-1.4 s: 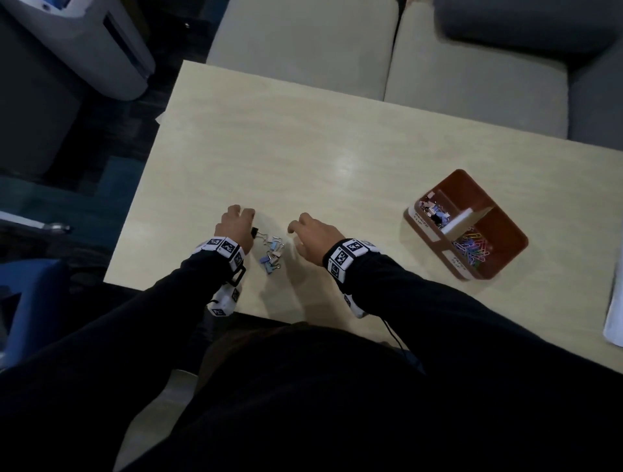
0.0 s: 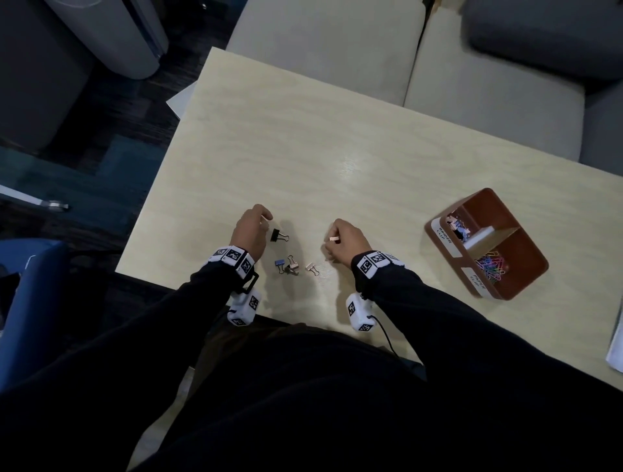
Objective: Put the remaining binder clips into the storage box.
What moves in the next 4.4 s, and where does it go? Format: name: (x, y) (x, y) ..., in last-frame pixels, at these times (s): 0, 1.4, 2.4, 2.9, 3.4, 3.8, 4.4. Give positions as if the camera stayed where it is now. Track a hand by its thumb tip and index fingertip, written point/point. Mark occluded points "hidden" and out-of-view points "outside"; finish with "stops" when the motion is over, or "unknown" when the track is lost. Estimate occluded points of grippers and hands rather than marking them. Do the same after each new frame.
black binder clip: (277, 236) (294, 255) (454, 212) hidden hidden hidden hidden
pale pink binder clip: (311, 268) (327, 267) hidden hidden hidden hidden hidden
left hand: (256, 227)/(268, 221) (291, 256)/(286, 248) (449, 214)/(448, 208) (469, 218)/(476, 211) (465, 200)/(477, 188) (362, 212)/(369, 204) (282, 260)/(278, 253)
right hand: (332, 243)/(331, 242) (328, 256)/(334, 254) (461, 211)/(456, 216) (489, 222)/(482, 222) (485, 210)/(477, 209) (405, 222)/(399, 216) (308, 256)/(304, 249)

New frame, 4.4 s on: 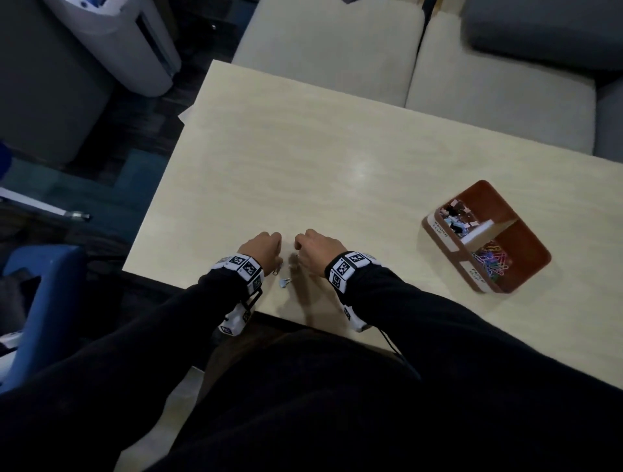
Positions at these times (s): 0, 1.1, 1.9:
blue binder clip: (285, 282) hidden (365, 232)
left hand: (278, 257)/(274, 250) (290, 277)/(281, 268) (362, 234)/(358, 231)
right hand: (303, 252)/(300, 246) (314, 252)/(314, 258) (389, 231)/(385, 234)

